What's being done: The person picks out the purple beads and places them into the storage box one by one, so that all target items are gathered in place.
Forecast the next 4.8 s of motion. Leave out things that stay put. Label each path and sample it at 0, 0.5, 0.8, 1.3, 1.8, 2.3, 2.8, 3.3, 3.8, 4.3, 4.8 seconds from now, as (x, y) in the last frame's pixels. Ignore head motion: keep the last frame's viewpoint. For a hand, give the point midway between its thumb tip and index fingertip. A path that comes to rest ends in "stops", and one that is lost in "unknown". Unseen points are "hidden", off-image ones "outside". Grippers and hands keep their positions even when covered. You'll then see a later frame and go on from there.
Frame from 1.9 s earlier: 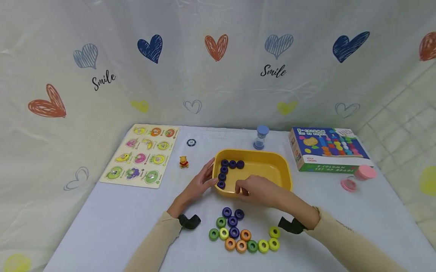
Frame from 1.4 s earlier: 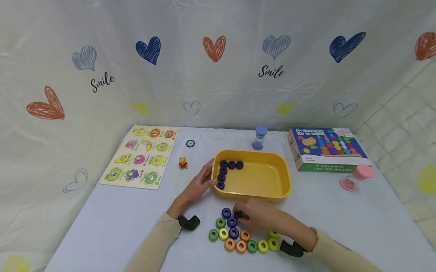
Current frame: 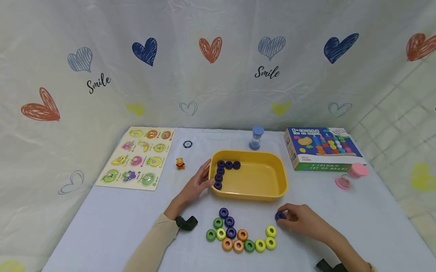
purple ring bead: (280, 217) (289, 217) (295, 208) (285, 185) (260, 163) (246, 161) (244, 164) stops
right hand: (283, 219) (292, 219) (299, 210) (289, 188) (264, 168) (251, 164) (251, 168) (251, 165) (242, 178) (229, 213) (230, 215)

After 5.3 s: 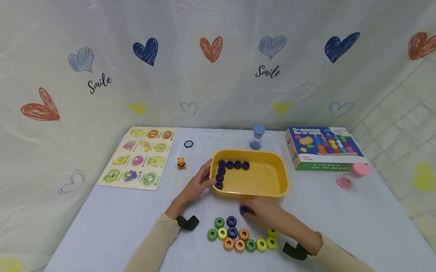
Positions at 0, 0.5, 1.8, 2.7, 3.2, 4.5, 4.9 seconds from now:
purple ring bead: (244, 210) (269, 215) (288, 176) (237, 164) (232, 172) stops
right hand: (248, 214) (272, 219) (291, 180) (240, 170) (238, 174) (239, 170) (239, 184)

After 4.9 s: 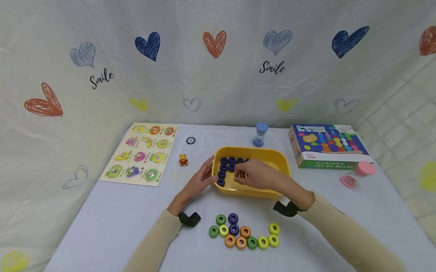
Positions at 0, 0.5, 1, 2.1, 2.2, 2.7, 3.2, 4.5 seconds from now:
purple ring bead: (233, 218) (233, 218) (236, 214) (286, 210) (290, 212) (298, 216) (298, 189) (237, 177)
right hand: (242, 182) (237, 219) (240, 218) (290, 213) (294, 215) (303, 218) (302, 193) (242, 180)

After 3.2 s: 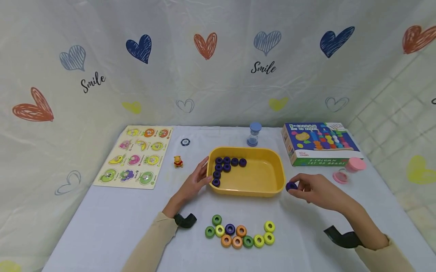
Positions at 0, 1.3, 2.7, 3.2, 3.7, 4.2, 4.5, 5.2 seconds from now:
purple ring bead: (292, 187) (231, 177) (227, 176) stops
purple ring bead: (230, 229) (230, 229) (230, 229) (230, 229) (230, 228) (239, 212) (253, 208) (285, 215)
right hand: (295, 191) (236, 180) (236, 180) (234, 222) (235, 231) (245, 215) (259, 211) (289, 218)

